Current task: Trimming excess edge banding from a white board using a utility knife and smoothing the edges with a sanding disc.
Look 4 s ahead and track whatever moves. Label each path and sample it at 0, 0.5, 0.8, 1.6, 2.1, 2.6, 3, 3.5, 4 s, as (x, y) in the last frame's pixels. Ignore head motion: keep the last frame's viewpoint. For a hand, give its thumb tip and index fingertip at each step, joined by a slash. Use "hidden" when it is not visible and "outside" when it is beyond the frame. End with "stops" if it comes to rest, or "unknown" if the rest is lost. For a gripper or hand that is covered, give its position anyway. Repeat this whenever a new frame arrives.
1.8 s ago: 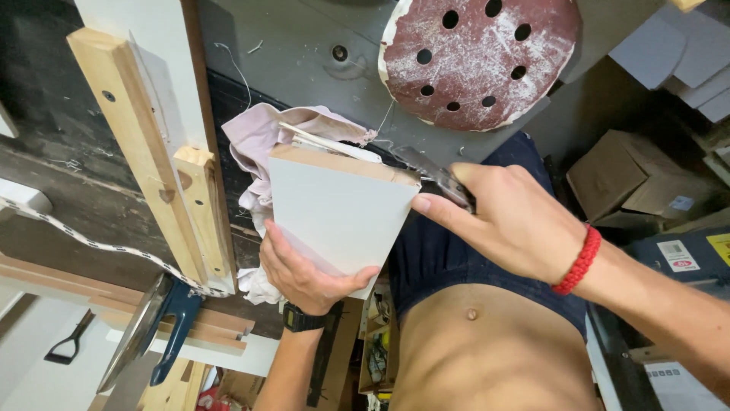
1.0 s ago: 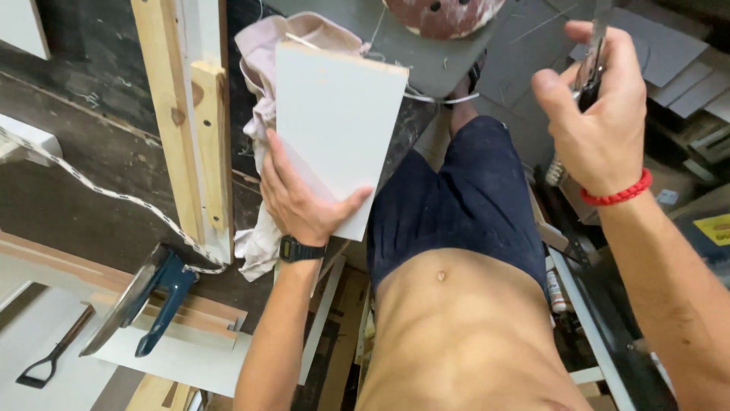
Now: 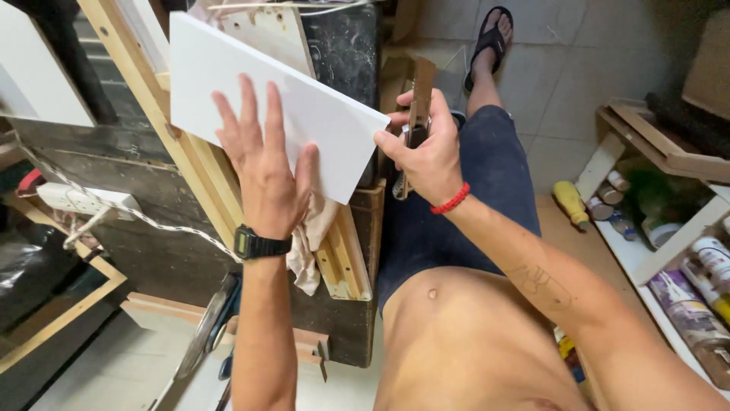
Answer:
white board: (274, 108) (294, 102) (287, 77) (288, 60) (290, 58) (289, 59) (289, 62) (287, 64) (286, 54)
utility knife: (415, 126) (412, 71) (390, 87) (384, 82) stops
left hand: (316, 139)/(268, 88) (355, 109)/(287, 49) (371, 65)/(328, 52) (370, 54)/(323, 59) (372, 55)/(324, 60) (374, 57)/(323, 59) (371, 54)/(323, 62) (370, 52)/(323, 65) (376, 52)/(324, 56)
right hand: (379, 133)/(401, 108) (421, 79)/(405, 48) (385, 92)/(382, 75) (375, 88)/(377, 78) (381, 88)/(383, 79) (379, 85)/(379, 79) stops

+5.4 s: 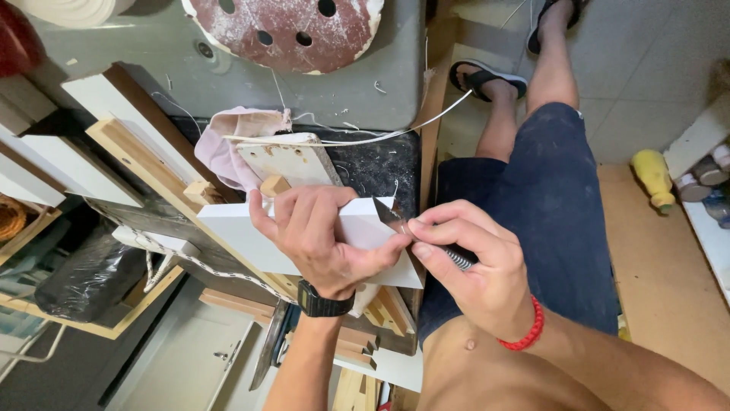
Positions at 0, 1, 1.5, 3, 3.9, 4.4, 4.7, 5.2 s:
white board: (308, 241) (308, 240) (313, 242) (314, 270) (336, 241) (347, 222) (340, 234) (322, 259)
round sanding disc: (284, 26) (284, 26) (284, 26) (284, 26) (358, 76) (432, 332) (446, 347) (350, 215)
left hand: (409, 232)/(353, 209) (409, 223)/(354, 210) (410, 230)/(348, 210) (354, 256)/(266, 242) (346, 217)/(248, 220) (320, 178)/(233, 214) (305, 188)/(229, 230) (286, 225)/(222, 243)
right hand: (420, 241)/(416, 235) (417, 236)/(416, 233) (414, 224)/(409, 214) unknown

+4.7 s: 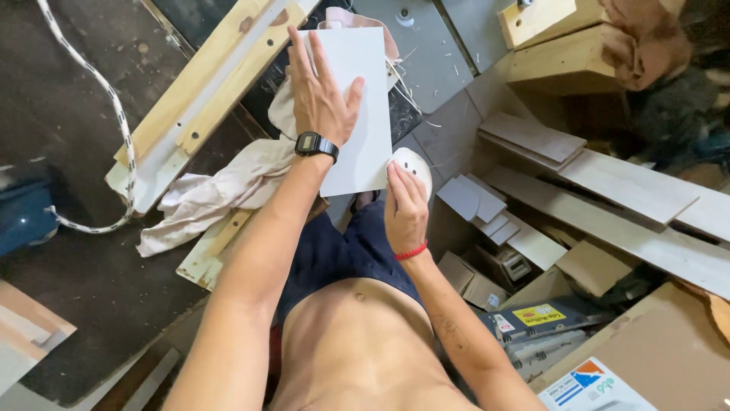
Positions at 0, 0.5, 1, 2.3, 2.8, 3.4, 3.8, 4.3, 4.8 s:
white board: (346, 111) (350, 103) (350, 104) (347, 99) (350, 99) (350, 97) (351, 101) (355, 100) (362, 107)
round sanding disc: (411, 174) (404, 95) (413, 153) (409, 103) (409, 92) (413, 102) (403, 63) (411, 75) (420, 82)
left hand: (358, 74)/(309, 31) (351, 70)/(310, 29) (344, 65)/(308, 27) (347, 68)/(313, 28) stops
right hand: (389, 183)/(390, 164) (381, 102)/(379, 72) (395, 167)/(385, 142) (391, 116)/(383, 88) (392, 106)/(385, 73) (397, 119)/(388, 89) (384, 74)/(381, 36) (383, 91)/(382, 55) (383, 81)/(376, 50)

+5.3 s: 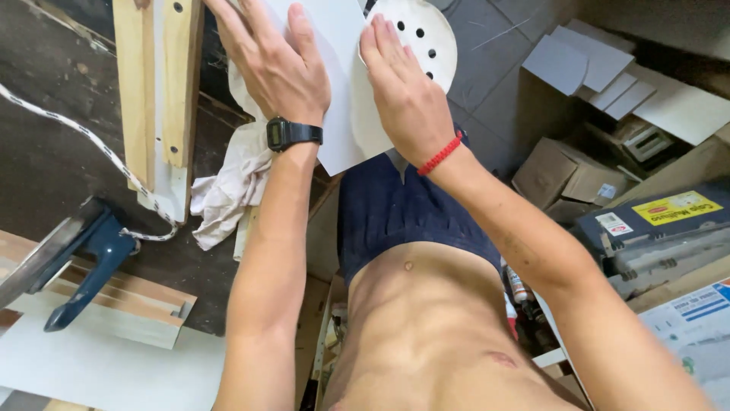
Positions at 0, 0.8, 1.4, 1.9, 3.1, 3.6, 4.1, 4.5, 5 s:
white board: (336, 63) (335, 71) (324, 54) (324, 46) (345, 92) (354, 94) (354, 82) stops
round sanding disc: (413, 46) (434, 79) (412, 166) (426, 153) (467, 86) (454, 106) (472, 106) (457, 100) (445, 112)
left hand: (293, 9)/outside (287, 10)/outside (391, 19)/outside (415, 123)/(451, 88) (401, 121)/(378, 58) (409, 127)/(381, 64) (411, 135)/(381, 71) stops
right hand: (393, 81)/(371, 49) (411, 105)/(385, 74) (435, 141)/(425, 113) (446, 124)/(440, 97) (450, 108)/(458, 69) (462, 122)/(456, 93) (467, 136)/(465, 108) (457, 126)/(451, 100) (460, 114)/(438, 101)

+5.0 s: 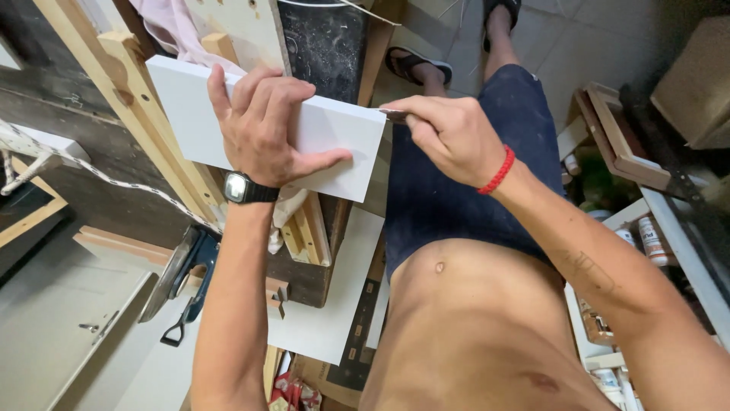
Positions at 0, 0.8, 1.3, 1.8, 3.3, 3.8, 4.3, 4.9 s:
round sanding disc: (396, 115) (399, 83) (388, 89) (377, 88) (378, 103) (381, 124) (399, 120) (412, 84)
left hand: (356, 154)/(304, 92) (353, 146)/(300, 90) stops
right hand: (415, 113)/(384, 105) (422, 122)/(401, 90) (386, 142)/(387, 97) (384, 125)/(385, 79) (389, 131)/(383, 89) (388, 128)/(380, 88) (418, 148)/(415, 106) (427, 134)/(424, 91)

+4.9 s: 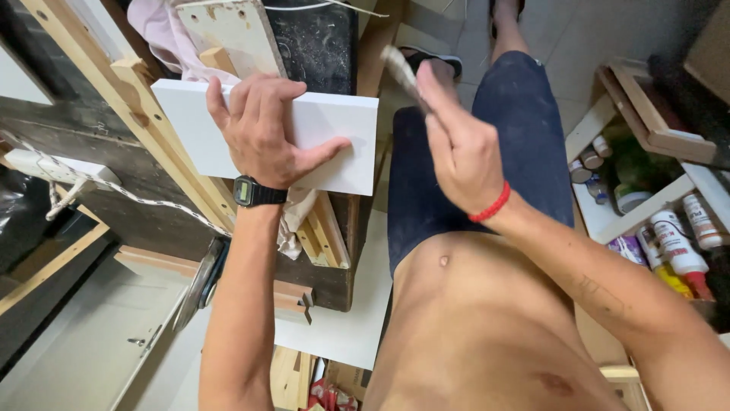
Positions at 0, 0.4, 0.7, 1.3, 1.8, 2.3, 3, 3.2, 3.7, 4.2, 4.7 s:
white board: (270, 135) (270, 138) (266, 134) (263, 137) (260, 136) (268, 140) (284, 134) (287, 111) (229, 265) outside (185, 301)
round sanding disc: (404, 75) (404, 96) (394, 96) (372, 81) (396, 74) (508, 64) (461, 116) (466, 124) (510, 94) (447, 130) (420, 203)
left hand: (351, 141)/(297, 97) (354, 141)/(300, 97) (352, 138)/(297, 95) (350, 130)/(297, 94) (354, 141)/(300, 96) (363, 122)/(310, 88) (283, 85)/(181, 82) (214, 97)/(196, 107) (136, 297)/(155, 267) outside/(179, 396) (255, 335)/(252, 312)
right hand: (425, 124)/(416, 81) (426, 116)/(396, 96) (430, 122)/(394, 96) (379, 134)/(346, 124) (411, 125)/(375, 114) (565, 96)/(518, 74) (489, 100)/(465, 84) (492, 101)/(469, 84) (521, 95)/(539, 43) (460, 127)/(460, 94) (416, 201)/(417, 182)

